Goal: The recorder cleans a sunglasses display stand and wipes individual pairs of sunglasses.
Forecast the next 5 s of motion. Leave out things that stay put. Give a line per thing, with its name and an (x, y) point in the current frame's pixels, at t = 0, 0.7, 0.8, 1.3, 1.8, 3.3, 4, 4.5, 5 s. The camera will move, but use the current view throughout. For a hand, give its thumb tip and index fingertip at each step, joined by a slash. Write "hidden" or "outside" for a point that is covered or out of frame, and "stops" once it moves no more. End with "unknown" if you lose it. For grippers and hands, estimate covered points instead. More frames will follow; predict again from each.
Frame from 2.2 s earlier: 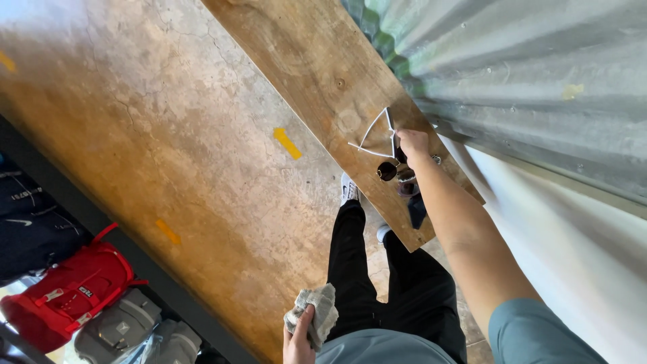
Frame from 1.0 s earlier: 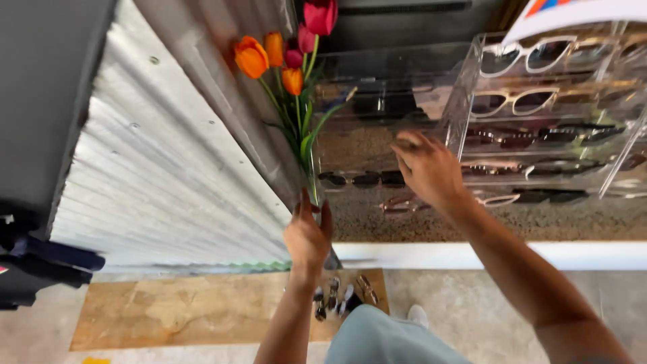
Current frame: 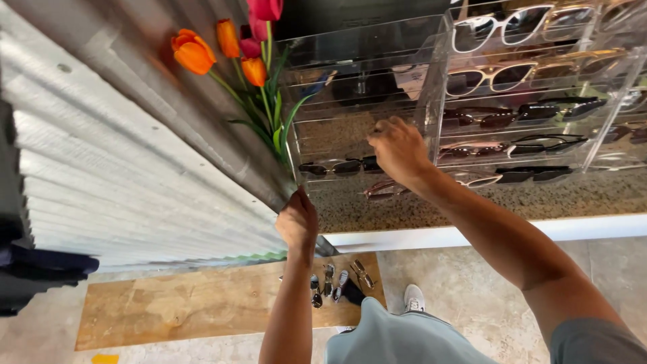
grey cleaning cloth: (376, 131) (379, 136) (378, 135) (380, 133) (377, 130) (380, 124) (421, 292) (347, 302) outside
clear acrylic shelf tray: (361, 136) (361, 140) (361, 139) (361, 138) (359, 137) (359, 134) (366, 238) (280, 319) outside
left hand: (301, 189)/(305, 200) (304, 191)/(307, 201) (304, 192)/(307, 201) (304, 191)/(307, 202) (302, 191)/(307, 201) (302, 189)/(304, 201) (345, 267)/(348, 223) (243, 334)/(270, 294) outside
right hand: (380, 145)/(372, 139) (382, 148)/(374, 140) (383, 148)/(376, 140) (383, 147)/(373, 140) (380, 138)/(372, 138) (380, 135)/(373, 133) (394, 268)/(390, 259) (359, 280)/(342, 274) outside

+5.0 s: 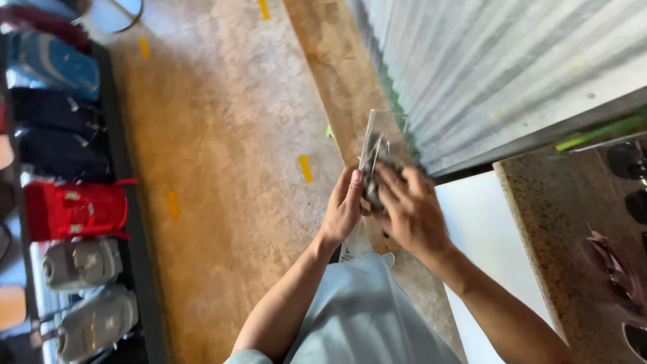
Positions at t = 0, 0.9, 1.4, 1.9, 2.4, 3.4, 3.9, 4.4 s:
grey cleaning cloth: (382, 172) (424, 145) (401, 155) (412, 164) (390, 183) (396, 170) (354, 203) (378, 177)
clear acrylic shelf tray: (372, 182) (354, 176) (376, 175) (383, 177) (372, 156) (313, 90) (343, 101) (364, 132)
left hand: (356, 174)/(370, 170) (338, 172)/(347, 155) (365, 175)/(361, 138) (373, 175)/(369, 136) (359, 150)/(354, 112) (291, 121)/(286, 77) (321, 120)/(321, 77) (338, 134)/(339, 96)
right hand: (373, 213)/(379, 180) (442, 141)/(436, 132) (407, 175)/(393, 149) (411, 179)/(405, 148) (387, 201)/(371, 154) (383, 187)/(376, 164) (362, 217)/(341, 192) (367, 188)/(366, 169)

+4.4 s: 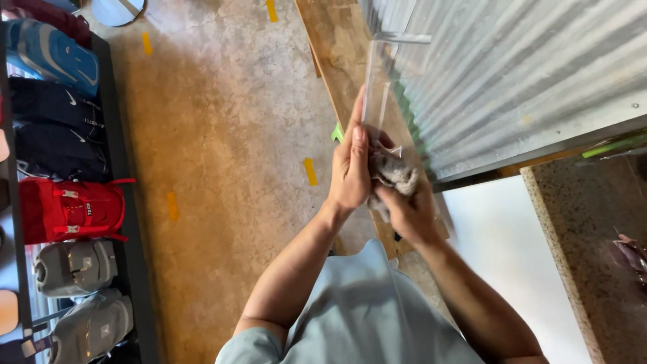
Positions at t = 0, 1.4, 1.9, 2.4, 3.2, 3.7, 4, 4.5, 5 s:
grey cleaning cloth: (392, 175) (381, 186) (392, 224) (379, 181) (387, 134) (396, 226) (393, 174) (403, 164) (385, 207)
clear acrylic shelf tray: (382, 126) (385, 144) (356, 149) (363, 173) (373, 182) (302, 136) (330, 147) (337, 140) (359, 143)
left hand: (356, 127)/(357, 90) (365, 146)/(363, 111) (337, 139)/(355, 132) (360, 152)/(358, 129) (362, 159)/(375, 140) (277, 111)/(291, 98) (303, 124)/(331, 121) (311, 120)/(327, 105) (340, 129)/(368, 129)
right hand: (381, 186)/(379, 167) (379, 197)/(377, 187) (392, 233)/(388, 215) (373, 194)/(381, 160) (374, 152)/(386, 111) (406, 210)/(401, 208) (428, 191)/(433, 156) (430, 148)/(415, 144) (394, 206)/(404, 199)

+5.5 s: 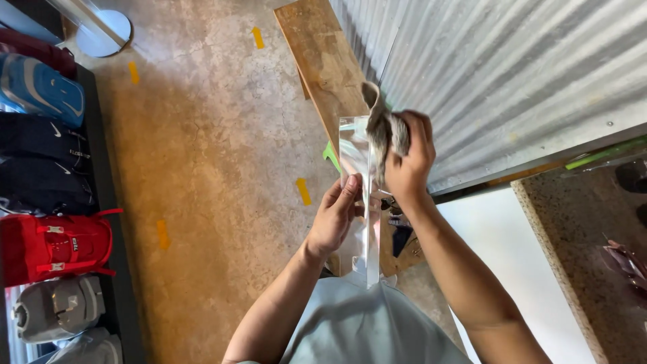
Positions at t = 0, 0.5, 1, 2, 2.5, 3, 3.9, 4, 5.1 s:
grey cleaning cloth: (384, 129) (409, 139) (385, 158) (408, 111) (385, 132) (372, 226) (462, 149) (463, 200) outside
clear acrylic shelf tray: (359, 200) (364, 206) (351, 228) (374, 190) (379, 194) (285, 131) (355, 176) (343, 177) outside
left hand: (350, 179)/(369, 174) (362, 207)/(372, 204) (343, 229)/(354, 234) (358, 176)/(386, 168) (349, 175)/(392, 175) (263, 143)/(307, 117) (344, 186)/(367, 172) (345, 180)/(363, 164) outside
right hand: (390, 136)/(396, 123) (405, 140)/(410, 130) (385, 157)/(383, 157) (396, 131)/(408, 126) (373, 159)/(388, 136) (385, 248)/(372, 236) (455, 143)/(456, 145) (465, 176)/(459, 181) outside

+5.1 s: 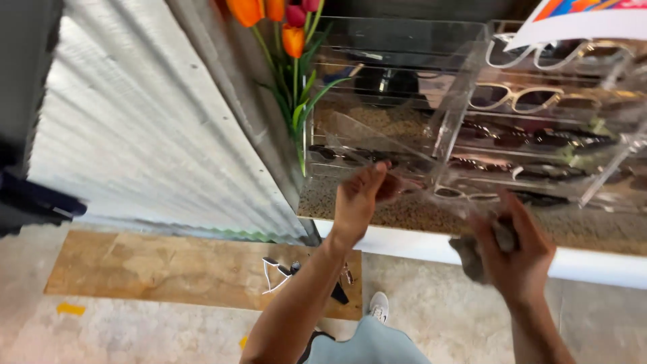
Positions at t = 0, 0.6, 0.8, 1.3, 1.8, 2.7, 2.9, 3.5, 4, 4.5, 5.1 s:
grey cleaning cloth: (480, 251) (455, 201) (453, 198) (452, 191) (449, 187) (450, 182) (449, 179) (453, 171) (468, 155) (418, 205) (418, 210)
clear acrylic shelf tray: (409, 170) (396, 137) (393, 133) (390, 132) (391, 124) (389, 125) (389, 126) (383, 126) stops
left hand: (380, 169)/(391, 177) (375, 129)/(384, 136) (372, 129)/(381, 136) (367, 128)/(375, 129) (370, 121)/(378, 126) stops
right hand: (475, 219)/(502, 192) (468, 156)/(479, 139) (463, 154)/(476, 135) (464, 147)/(471, 130) (460, 146)/(466, 130) (457, 145)/(469, 121) (462, 140)/(473, 114) (460, 140)/(464, 119) (464, 138)/(462, 121) (430, 190)/(423, 184) (399, 224)/(422, 203)

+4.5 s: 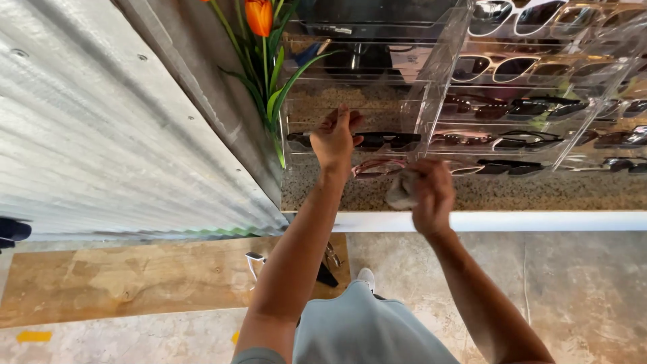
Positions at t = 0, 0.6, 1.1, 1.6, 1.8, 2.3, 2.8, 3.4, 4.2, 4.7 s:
grey cleaning cloth: (403, 189) (402, 194) (403, 190) (431, 174) (427, 163) (421, 157) (416, 155) (412, 154) stops
clear acrylic shelf tray: (356, 111) (358, 113) (359, 113) (359, 114) (360, 112) (362, 111) (364, 98) (359, 94) (357, 89) (356, 95)
left hand: (346, 109)/(351, 110) (346, 109)/(352, 110) (347, 109)/(352, 111) (346, 109)/(350, 111) (348, 109)/(352, 111) (350, 110)/(354, 112) (384, 121)/(388, 80) (389, 102)/(405, 74) (389, 101)/(403, 75) (385, 104)/(401, 77)
right hand: (413, 173)/(406, 168) (385, 209)/(405, 185) (388, 202)/(406, 185) (446, 150)/(440, 155) (440, 131)/(442, 134) (438, 122)/(438, 134) (437, 121)/(434, 137) stops

